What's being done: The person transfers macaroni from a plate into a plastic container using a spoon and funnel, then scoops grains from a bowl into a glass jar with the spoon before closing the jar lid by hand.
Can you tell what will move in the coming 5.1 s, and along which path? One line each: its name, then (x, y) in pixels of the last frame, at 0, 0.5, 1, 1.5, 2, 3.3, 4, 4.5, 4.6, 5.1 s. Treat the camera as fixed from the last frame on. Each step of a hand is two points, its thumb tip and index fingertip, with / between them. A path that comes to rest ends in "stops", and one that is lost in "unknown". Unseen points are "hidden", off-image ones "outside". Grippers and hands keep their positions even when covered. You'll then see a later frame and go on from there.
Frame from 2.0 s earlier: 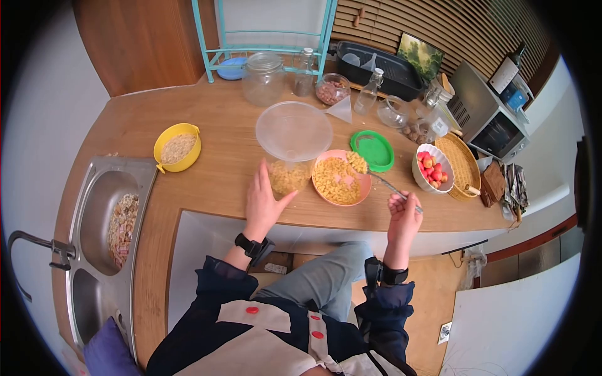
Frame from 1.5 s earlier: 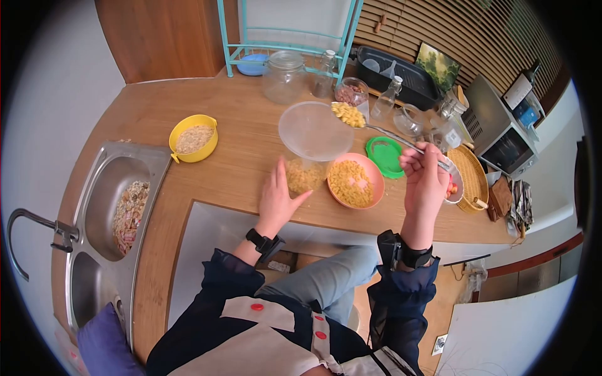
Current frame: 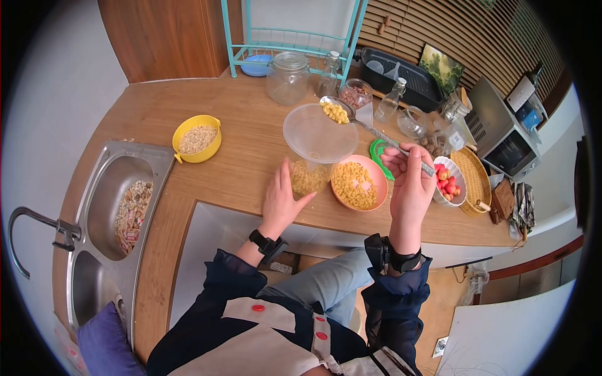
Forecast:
metal spoon: (371, 132) (372, 130) (370, 133) (412, 181) (382, 200) (383, 201) (359, 202) (371, 192) (366, 189) (388, 200)

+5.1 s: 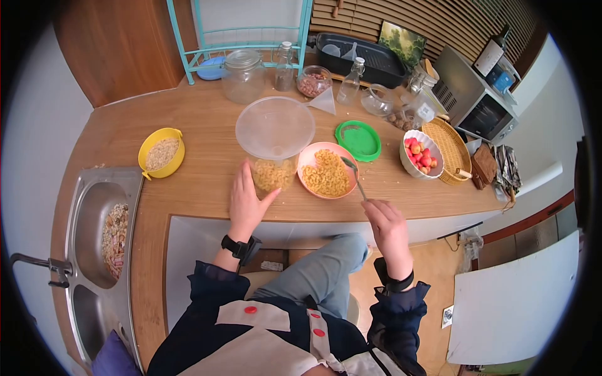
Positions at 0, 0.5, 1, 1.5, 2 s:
right hand: (370, 216)/(367, 206) (379, 196)/(369, 192) (380, 188)/(370, 187) stops

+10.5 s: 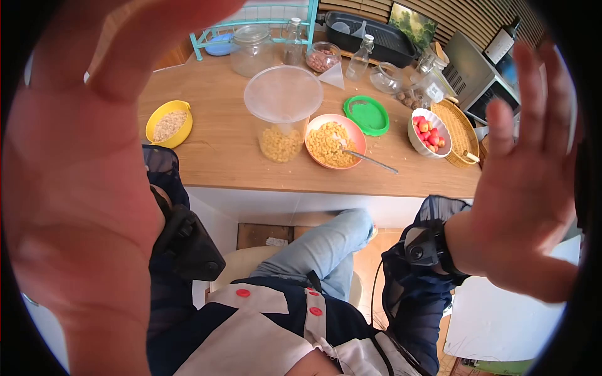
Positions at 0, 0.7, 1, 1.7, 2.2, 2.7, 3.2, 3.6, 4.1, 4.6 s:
metal spoon: (363, 157) (363, 157) (363, 157) (364, 156) (370, 143) (367, 151) (370, 150) (371, 143) (386, 109) (337, 74)
large translucent plastic funnel: (283, 96) (283, 96) (283, 96) (283, 96) (283, 96) (283, 96) (283, 96) (283, 96) (252, 76) (261, 84)
pink plate of macaroni: (335, 142) (335, 142) (335, 142) (335, 142) (329, 127) (335, 135) stops

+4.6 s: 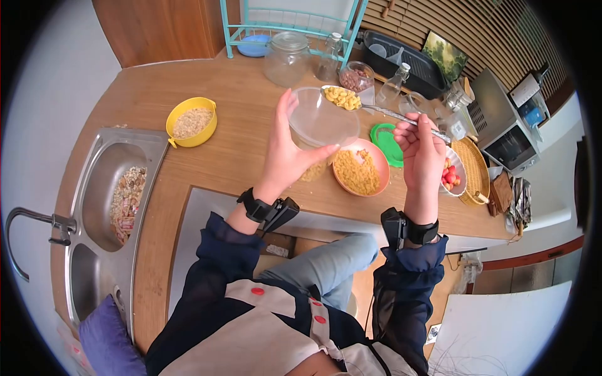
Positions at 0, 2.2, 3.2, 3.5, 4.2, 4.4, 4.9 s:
metal spoon: (384, 112) (383, 115) (382, 185) (401, 182) (399, 184) (398, 185) (381, 183)
right hand: (427, 117)/(408, 115) (417, 128)/(398, 121) (395, 197)/(390, 192) (408, 201)/(408, 196) (402, 201)/(400, 197) (406, 199)/(400, 195) (399, 193)/(389, 190)

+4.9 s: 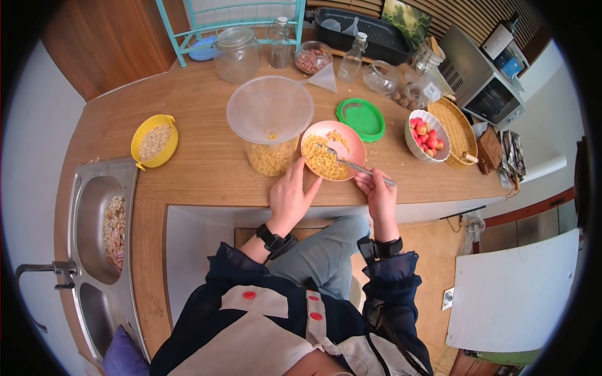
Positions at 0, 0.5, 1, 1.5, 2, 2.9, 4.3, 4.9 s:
metal spoon: (352, 164) (361, 163) (369, 160) (388, 115) (328, 99) (328, 94) hidden (369, 158)
left hand: (318, 179)/(303, 156) (318, 180)/(304, 157) (308, 200)/(292, 181) (281, 151)/(228, 107) (290, 143)/(241, 98) stops
right hand: (376, 169)/(365, 168) (386, 167)/(375, 165) (396, 164)/(384, 162) (424, 124)/(409, 120) (372, 98)/(353, 98) (368, 95)/(348, 94) unknown

